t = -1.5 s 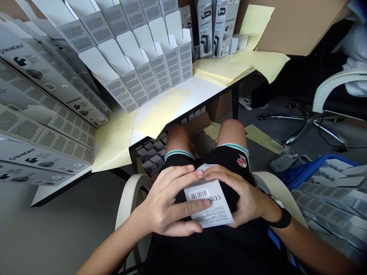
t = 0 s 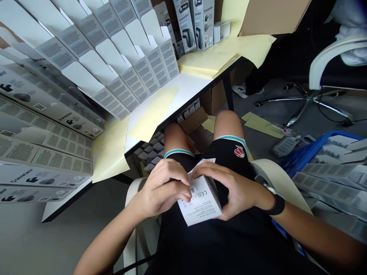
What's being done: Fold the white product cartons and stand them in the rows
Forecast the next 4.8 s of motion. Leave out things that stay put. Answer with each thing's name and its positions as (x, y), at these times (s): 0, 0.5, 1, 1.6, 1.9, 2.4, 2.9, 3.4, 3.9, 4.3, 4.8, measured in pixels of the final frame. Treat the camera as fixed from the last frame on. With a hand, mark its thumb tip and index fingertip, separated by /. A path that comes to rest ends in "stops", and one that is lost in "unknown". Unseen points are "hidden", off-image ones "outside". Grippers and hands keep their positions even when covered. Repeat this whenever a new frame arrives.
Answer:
white printed product carton: (200, 196) (198, 197) (200, 196) (187, 198) (177, 200) (177, 195) (178, 193) (177, 192) stops
left hand: (191, 195)/(191, 195) (203, 201)/(206, 166) (192, 234)/(191, 166) (190, 229)/(183, 179) (184, 227)/(179, 181) (183, 221)/(179, 179) (184, 218)/(178, 177) (183, 216)/(177, 177) (182, 215)/(176, 176) stops
right hand: (211, 216)/(192, 178) (209, 217)/(192, 179) (214, 217)/(195, 177) (204, 217)/(186, 175) (177, 190)/(175, 194) (172, 188)/(182, 190) (173, 183)/(178, 186) (170, 184)/(179, 187) (168, 182)/(175, 185) (171, 184)/(171, 186) (183, 183)/(178, 189)

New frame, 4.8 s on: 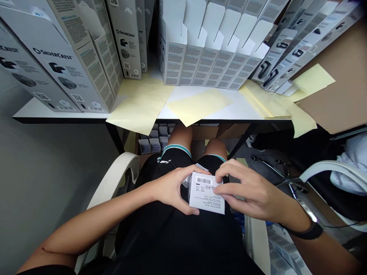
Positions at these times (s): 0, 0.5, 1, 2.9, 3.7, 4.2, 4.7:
white printed product carton: (206, 192) (206, 193) (207, 196) (225, 193) (221, 207) (223, 208) (227, 207)
right hand: (224, 190)/(218, 194) (229, 190)/(215, 191) (232, 195)/(220, 198) (224, 208)/(230, 201) (230, 228)/(232, 228) (235, 235)/(232, 234) (234, 238)/(234, 235)

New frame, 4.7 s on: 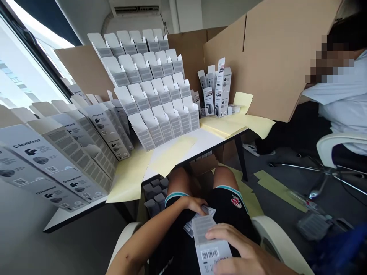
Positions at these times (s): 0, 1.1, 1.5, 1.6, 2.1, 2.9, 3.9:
white printed product carton: (210, 246) (219, 254) (205, 236) (203, 235) (196, 249) outside outside
small stack of white printed labels: (199, 218) (174, 158) (169, 147) (169, 153) (162, 158) stops
left hand: (206, 215)/(206, 209) (174, 164)/(180, 145) (173, 152)/(171, 138) (176, 155)/(173, 140) outside/(186, 213) outside/(187, 234) outside/(193, 236)
right hand: outside outside/(227, 226) (217, 260)/(207, 214) (216, 261)/(205, 214) outside/(203, 218) (191, 255)/(182, 260) (196, 257)/(202, 273)

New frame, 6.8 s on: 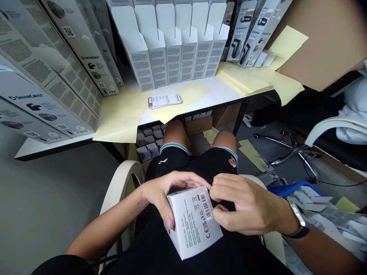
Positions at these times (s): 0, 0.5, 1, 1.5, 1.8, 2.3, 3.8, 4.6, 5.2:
white printed product carton: (194, 221) (195, 214) (197, 217) (188, 208) (188, 208) (189, 209) (187, 207) (186, 207) (184, 204)
left hand: (168, 240)/(211, 188) (166, 245)/(205, 174) (168, 239)/(210, 179) (173, 219)/(209, 177) (174, 219)/(209, 177) (174, 219)/(208, 178) (172, 216)/(207, 177) (172, 217)/(207, 177) (171, 212)/(206, 174)
right hand: (221, 206)/(219, 219) (230, 244)/(211, 209) (221, 216)/(211, 218) (211, 204)/(217, 216) (212, 206)/(213, 211) (213, 201)/(215, 214) (220, 209)/(209, 213) (216, 209)/(212, 216) (213, 215)/(211, 218)

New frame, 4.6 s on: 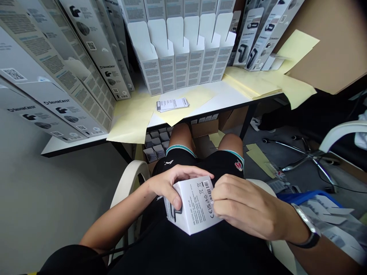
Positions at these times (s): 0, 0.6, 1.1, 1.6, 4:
white printed product carton: (192, 204) (190, 201) (194, 199) (192, 203) (173, 207)
left hand: (179, 211)/(212, 177) (179, 206)/(212, 174) (179, 207)/(212, 174) (172, 202)/(211, 178) (172, 171)/(198, 176)
right hand: (221, 207)/(216, 214) (217, 213)/(216, 216) (225, 201)/(224, 205) (219, 211)/(209, 212) (195, 214)/(195, 221)

